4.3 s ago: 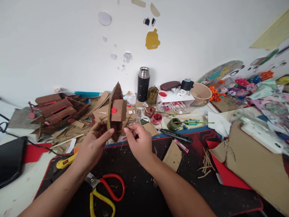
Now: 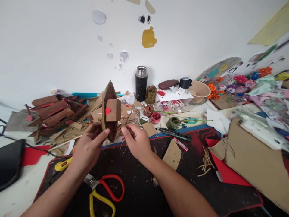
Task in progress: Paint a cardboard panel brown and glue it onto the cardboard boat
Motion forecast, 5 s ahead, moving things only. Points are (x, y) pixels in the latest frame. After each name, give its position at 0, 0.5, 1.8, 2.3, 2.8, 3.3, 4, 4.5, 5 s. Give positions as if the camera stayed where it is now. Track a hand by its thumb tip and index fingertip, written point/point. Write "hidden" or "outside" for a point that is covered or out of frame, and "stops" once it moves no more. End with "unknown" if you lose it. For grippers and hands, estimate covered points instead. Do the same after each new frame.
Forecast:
left hand: (110, 127)/(106, 123) (111, 128)/(108, 123) (111, 128)/(108, 123) (112, 128)/(109, 123) (111, 127)/(109, 122) (112, 127)/(112, 121) (98, 121)/(99, 120) (106, 119)/(106, 117) (102, 111)/(101, 107)

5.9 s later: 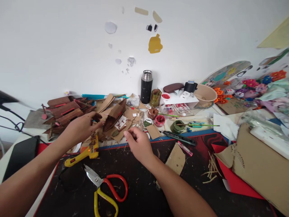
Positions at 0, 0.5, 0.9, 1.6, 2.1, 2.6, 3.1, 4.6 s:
left hand: (104, 120)/(101, 119) (106, 131)/(104, 127) (109, 130)/(111, 119) (108, 133)/(106, 132) (107, 133)/(108, 131) (108, 130)/(106, 127) (115, 131)/(113, 129) (115, 126)/(119, 121)
right hand: (125, 132)/(126, 138) (124, 132)/(125, 138) (124, 132)/(125, 137) (124, 132)/(124, 137) (122, 134)/(122, 138) (121, 135)/(121, 138) (120, 136)/(120, 138) (118, 138)/(120, 140)

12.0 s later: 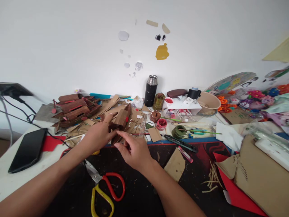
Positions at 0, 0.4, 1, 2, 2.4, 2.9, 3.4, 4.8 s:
small cardboard boat with arched canopy: (122, 120) (122, 120) (122, 120) (122, 120) (123, 120) (122, 120) (115, 115) (117, 115)
left hand: (116, 128)/(115, 114) (117, 128)/(115, 113) (116, 128)/(116, 114) (117, 128)/(115, 114) (117, 128)/(115, 113) (116, 128)/(115, 114) (112, 122)/(109, 109) (114, 119)/(112, 107)

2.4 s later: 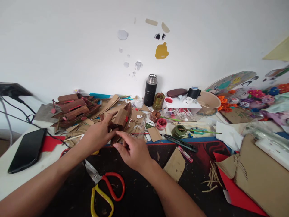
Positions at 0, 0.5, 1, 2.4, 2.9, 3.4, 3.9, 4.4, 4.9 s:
small cardboard boat with arched canopy: (122, 119) (121, 120) (114, 115) stops
left hand: (116, 128)/(115, 113) (115, 128)/(114, 113) (111, 122)/(108, 109) (114, 119)/(111, 107) (114, 119)/(110, 106) (111, 117)/(105, 107) (81, 104)/(99, 105) (95, 119)/(93, 115) (107, 122)/(106, 110)
right hand: (114, 144)/(116, 131) (114, 145)/(115, 131) (117, 143)/(117, 131) (112, 146)/(113, 135) (112, 146)/(112, 135) (113, 146)/(113, 135) (114, 146)/(113, 136) (113, 147)/(113, 137) (111, 148)/(111, 137)

